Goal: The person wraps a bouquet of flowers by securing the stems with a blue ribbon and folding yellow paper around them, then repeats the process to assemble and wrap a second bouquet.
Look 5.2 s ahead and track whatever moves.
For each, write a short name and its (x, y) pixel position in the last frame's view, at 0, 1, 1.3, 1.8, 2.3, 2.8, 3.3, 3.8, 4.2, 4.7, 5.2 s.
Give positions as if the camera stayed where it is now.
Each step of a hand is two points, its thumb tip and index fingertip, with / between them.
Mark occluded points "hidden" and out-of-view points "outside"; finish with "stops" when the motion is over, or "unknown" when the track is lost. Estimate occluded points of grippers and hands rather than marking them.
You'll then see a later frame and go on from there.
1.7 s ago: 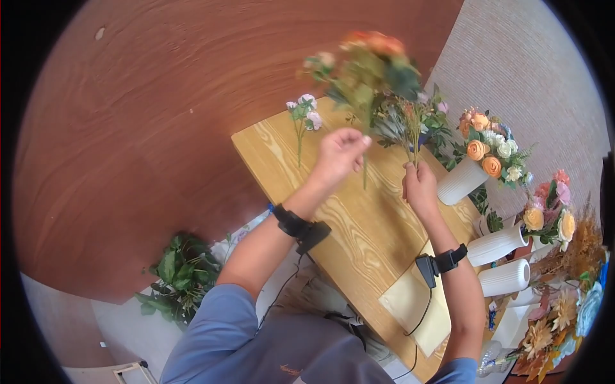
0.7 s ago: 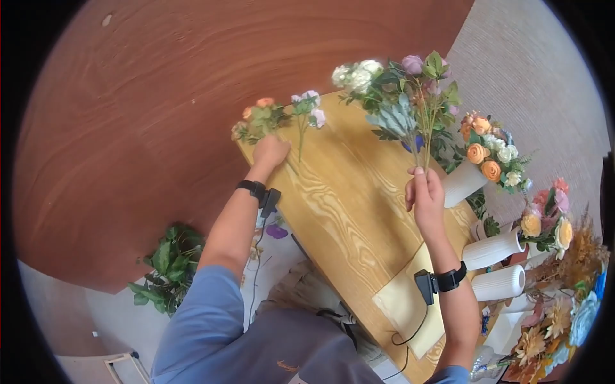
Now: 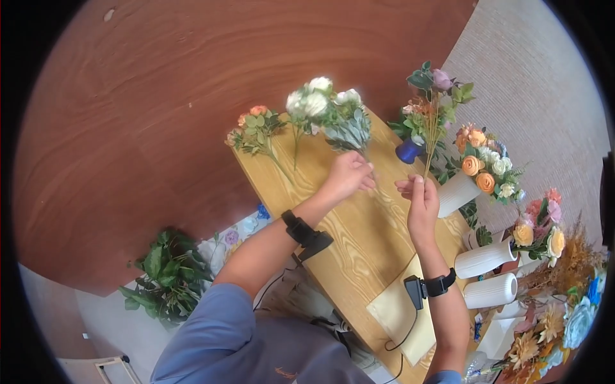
mauve flower sprig: (437, 104) (442, 115) (443, 107) (412, 136) (388, 135) (378, 142) stops
left hand: (371, 162)/(369, 166) (339, 136)/(338, 138) (416, 161)/(418, 165) (400, 184)/(397, 181) (365, 163)/(363, 162) (402, 206)/(399, 199) (407, 287)/(421, 271) (406, 287)/(419, 270) (405, 286)/(418, 269) (406, 284)/(416, 270) (424, 285)/(423, 272)
right hand: (420, 177)/(409, 177) (430, 195)/(421, 198) (431, 183)/(417, 190) (386, 207)/(385, 219) (407, 218)/(409, 228) (440, 282)/(448, 274) (431, 298)/(440, 294) (430, 286)/(439, 288) (429, 286)/(438, 288) (429, 286)/(439, 290) (435, 285)/(441, 288)

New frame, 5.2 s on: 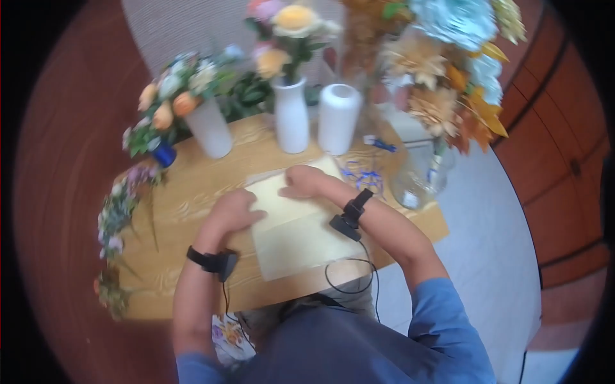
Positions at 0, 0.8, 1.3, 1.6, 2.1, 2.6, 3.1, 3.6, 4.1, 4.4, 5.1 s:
large blue, pink and tan bouquet: (442, 91) (457, 91) (462, 90) (467, 91) (485, 95) (540, 124) (545, 43) (82, 143) (88, 220) (80, 202) (77, 223)
yellow wrapping paper: hidden hidden hidden hidden hidden hidden (476, 155) (174, 217) (157, 222) (147, 209) (146, 224)
blue ribbon: hidden hidden hidden hidden hidden hidden (485, 144) (163, 203) (155, 223) (145, 211) (142, 222)
left hand: (264, 215)/(254, 207) (440, 133)/(436, 115) (443, 137)/(441, 120) (450, 136)/(450, 117) (455, 134)/(460, 124) (495, 134)/(503, 107) (533, 86)/(523, 36) (104, 166)/(103, 146) (117, 222)/(114, 216) (104, 225)/(100, 218) (125, 218)/(129, 206)
right hand: (282, 193)/(294, 183) (452, 142)/(456, 124) (460, 144)/(456, 129) (465, 145)/(466, 128) (483, 145)/(475, 133) (513, 151)/(507, 136) (560, 100)/(560, 80) (122, 141)/(132, 114) (159, 239)/(171, 227) (148, 225)/(159, 221) (151, 245)/(157, 237)

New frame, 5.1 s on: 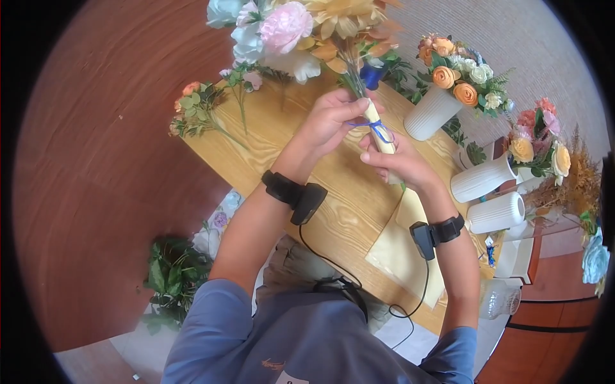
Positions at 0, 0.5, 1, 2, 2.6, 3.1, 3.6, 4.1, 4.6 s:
large blue, pink and tan bouquet: (317, 34) (330, 34) (335, 34) (352, 40) (364, 36) (367, 39) (390, 38) (386, 36) (349, 42)
yellow wrapping paper: (379, 132) (388, 128) (388, 123) (397, 128) (400, 126) (403, 133) (418, 131) (416, 132) (408, 146)
blue ribbon: (376, 126) (386, 128) (387, 124) (397, 130) (399, 128) (404, 133) (392, 119) (417, 140) (410, 151)
left hand: (362, 99)/(373, 96) (369, 106)/(377, 109) (375, 120)/(373, 112) (360, 113)/(359, 109) (388, 126)/(392, 118) (391, 130)/(394, 125) (341, 105)/(339, 102) (379, 122)/(378, 125) (405, 127)/(412, 126)
right hand: (364, 152)/(371, 151) (373, 143)/(385, 153) (374, 141)/(384, 148) (383, 146)/(393, 150) (386, 143)/(393, 148) (386, 147)/(397, 156) (402, 146)/(410, 154) (400, 148)/(410, 157) (394, 160)/(408, 173)

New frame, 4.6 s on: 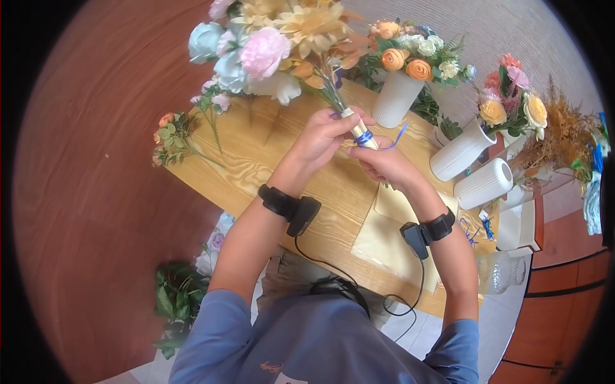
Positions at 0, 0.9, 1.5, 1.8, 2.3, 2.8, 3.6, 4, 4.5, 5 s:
large blue, pink and tan bouquet: (283, 50) (246, 57) (217, 55) (217, 59) (214, 66) (231, 58) (256, 48) (271, 48) (273, 54) (272, 61)
yellow wrapping paper: (361, 133) (362, 133) (338, 121) (339, 121) (330, 113) (340, 114) (366, 137) (373, 147) (382, 166) (375, 159)
blue ribbon: (367, 138) (359, 134) (381, 138) (408, 140) (479, 198) (473, 242) stops
left hand: (353, 115)/(363, 113) (346, 106)/(348, 106) (310, 90)/(317, 90) (314, 92)/(320, 95) (304, 87)/(306, 89) (314, 84)/(318, 84) (340, 101)/(345, 104) (362, 122)/(366, 122) (366, 134)/(375, 131) (367, 133)/(371, 135)
right hand: (351, 149)/(367, 159) (374, 155)/(391, 166) (427, 150)/(430, 164) (459, 149)/(454, 168) (510, 163)/(512, 185) (509, 204)/(509, 214) (454, 193)/(458, 191) (376, 164)/(377, 164) (383, 154)/(376, 164) (383, 160)/(378, 157)

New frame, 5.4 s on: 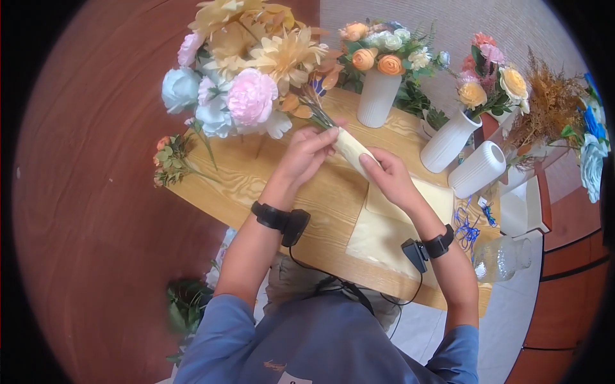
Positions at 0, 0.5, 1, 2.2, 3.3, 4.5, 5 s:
large blue, pink and tan bouquet: (252, 77) (262, 79) (251, 78) (246, 83) (256, 81) (266, 78) (269, 81)
yellow wrapping paper: (355, 154) (357, 166) (364, 149) (368, 150) (393, 128) (432, 177) (417, 189)
left hand: (333, 130)/(343, 127) (334, 130)/(337, 129) (322, 121)/(329, 122) (319, 118)/(326, 122) (323, 127)/(329, 129) (319, 129)/(323, 131) (325, 132)/(330, 135)
right hand: (362, 157)/(356, 156) (369, 159)/(360, 163) (385, 165)/(380, 152) (391, 166)/(392, 142) (421, 137)/(418, 132) (463, 184)/(452, 190) (439, 204)/(450, 220)

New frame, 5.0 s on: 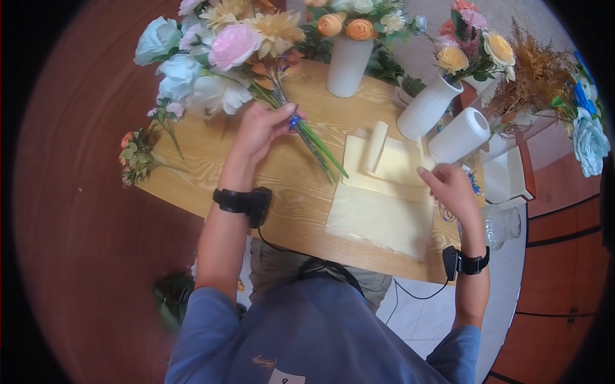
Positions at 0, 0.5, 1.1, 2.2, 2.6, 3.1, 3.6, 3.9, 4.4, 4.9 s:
large blue, pink and tan bouquet: (226, 56) (229, 45) (216, 56) (214, 72) (245, 44) (244, 35) (244, 25) (258, 11) outside outside
blue ribbon: (293, 121) (312, 122) (311, 133) (337, 125) (342, 129) (355, 130) (354, 125) (351, 120) (359, 113) (360, 112)
left hand: (290, 104)/(297, 107) (307, 107)/(314, 112) (297, 121)/(308, 114) (324, 111)/(331, 110) (342, 123)/(344, 119) (336, 120)/(339, 114) (347, 115)/(346, 113) (345, 104)/(343, 104) (349, 118)/(347, 108) (369, 132)/(369, 126)
right hand: (422, 174)/(435, 191) (314, 136)/(315, 150) (303, 153)/(313, 161) (348, 137)/(359, 135) (361, 124)/(352, 126) (365, 150)/(354, 145) (347, 150)/(346, 147) (351, 139)/(337, 134) (360, 132)/(344, 132) (357, 129)/(345, 121)

